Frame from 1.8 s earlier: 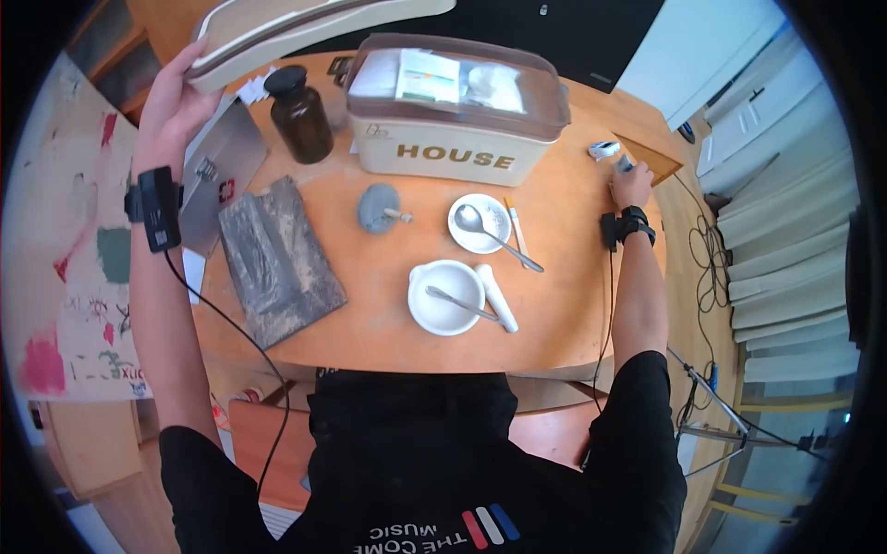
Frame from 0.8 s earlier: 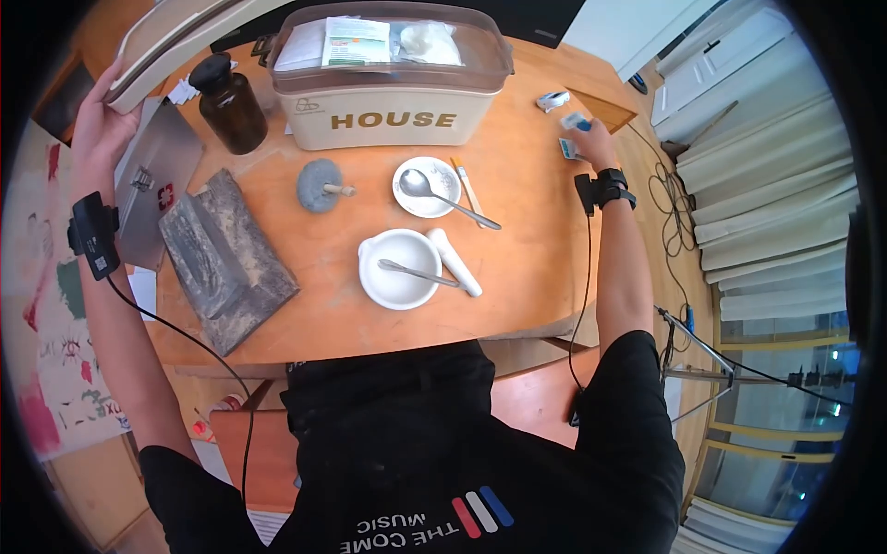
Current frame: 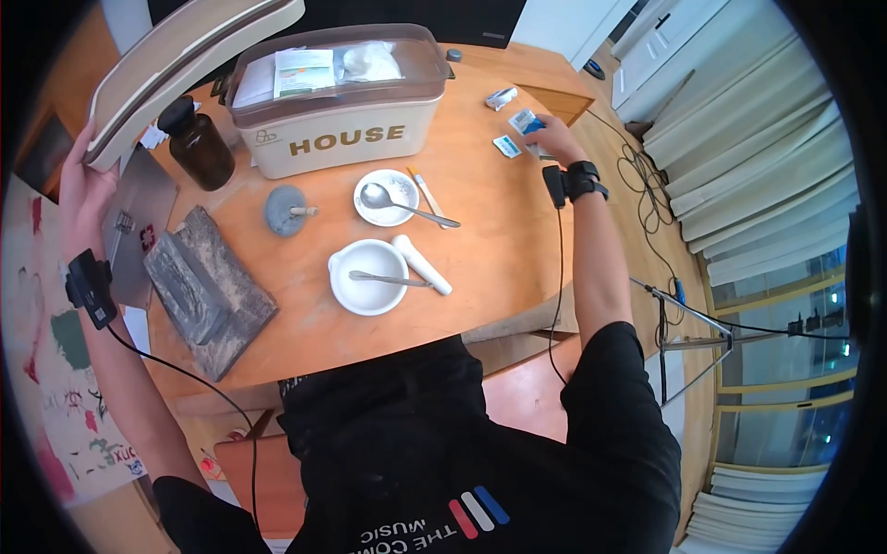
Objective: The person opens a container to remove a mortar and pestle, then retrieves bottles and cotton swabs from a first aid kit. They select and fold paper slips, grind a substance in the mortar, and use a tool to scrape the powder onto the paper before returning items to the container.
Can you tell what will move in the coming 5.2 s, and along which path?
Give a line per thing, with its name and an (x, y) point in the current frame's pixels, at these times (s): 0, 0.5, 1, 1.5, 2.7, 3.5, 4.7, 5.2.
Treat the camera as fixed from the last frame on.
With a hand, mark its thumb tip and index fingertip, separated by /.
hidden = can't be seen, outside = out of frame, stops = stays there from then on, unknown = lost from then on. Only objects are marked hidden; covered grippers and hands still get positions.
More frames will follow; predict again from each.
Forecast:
cream top tray with clear hinged lid: (183, 58) (198, 54) (200, 48) (183, 66) (205, 24) outside (337, 53) (328, 47)
blue and white sachets: (527, 123) (500, 130) (403, 33) (413, 50) (413, 50) (413, 50) hidden hidden
green and white sachet: (507, 145) (513, 153) (437, 52) (417, 64) (417, 64) (417, 64) hidden hidden
left hand: (90, 127)/(104, 118) (101, 126)/(113, 116) (96, 118)/(113, 107) (88, 139)/(102, 126) (97, 95)/(115, 82) (176, 17)/(199, 13) (243, 50)/(242, 63) (278, 74)/(257, 36)
right hand: (522, 141)/(523, 132) (504, 143)/(502, 127) (411, 42)/(414, 39) (425, 18)/(423, 0) (546, 170)/(550, 162) outside (438, 27)/(439, 21) (387, 31)/(405, 2)

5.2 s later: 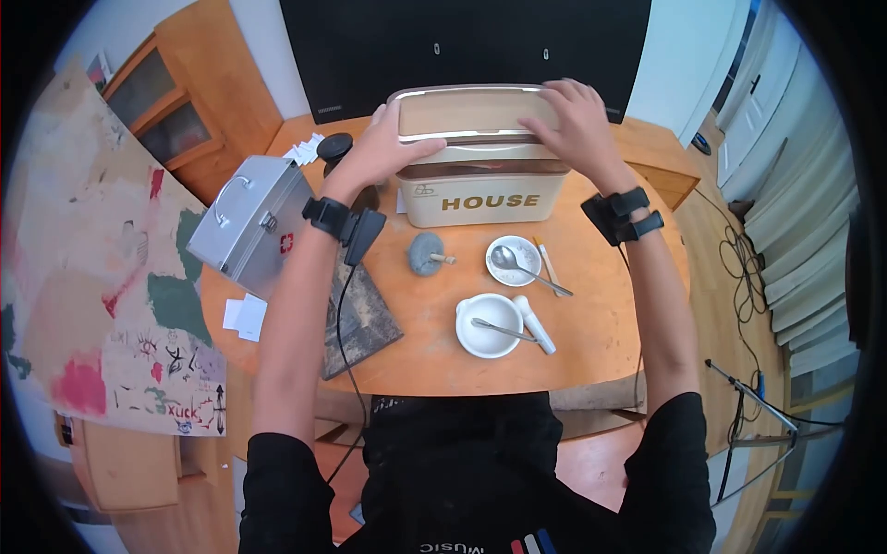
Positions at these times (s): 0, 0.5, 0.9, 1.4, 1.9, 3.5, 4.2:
cream top tray with clear hinged lid: (478, 122) (464, 117) (451, 121) (479, 123) (489, 133) stops
white ceramic pestle: (534, 324) (534, 324) (534, 324) (534, 324) (534, 324) (595, 174) hidden
left hand: (439, 139)/(419, 100) (426, 131)/(397, 100) (431, 106)/(422, 68) (440, 109)/(426, 74) (481, 125)/(454, 129) (516, 150)/(503, 130) (502, 135)/(493, 132)
right hand: (528, 117)/(541, 92) (511, 81)/(508, 81) (482, 125)/(480, 122) (458, 250)/(458, 245) (506, 112)/(512, 112) (591, 175)/(593, 125) (575, 160)/(585, 163)

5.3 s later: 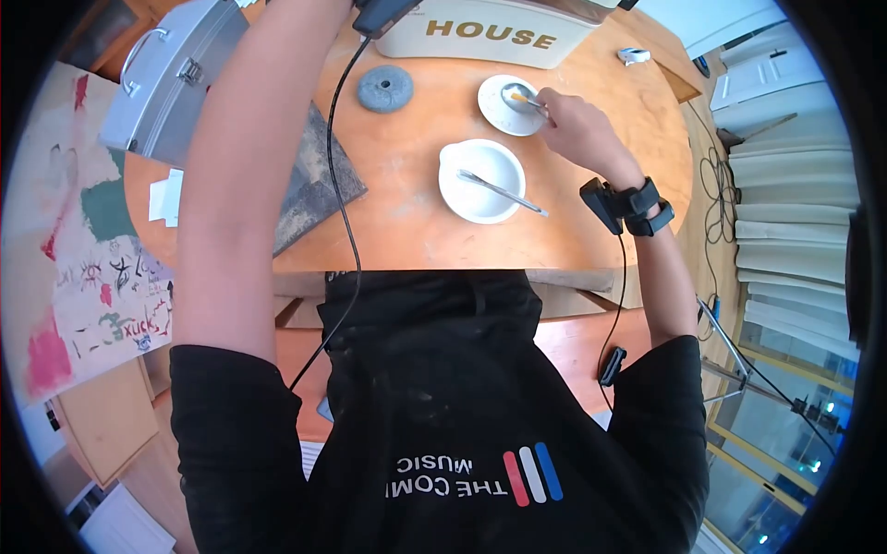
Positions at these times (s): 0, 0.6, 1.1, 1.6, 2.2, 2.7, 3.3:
large metal spoon: hidden hidden (494, 104) (476, 10) outside outside hidden
small slim metal spoon: (500, 191) (507, 160) (514, 127) hidden hidden hidden hidden
grey stone grinding wheel: (385, 89) (385, 89) (385, 89) (385, 89) (377, 93) outside hidden

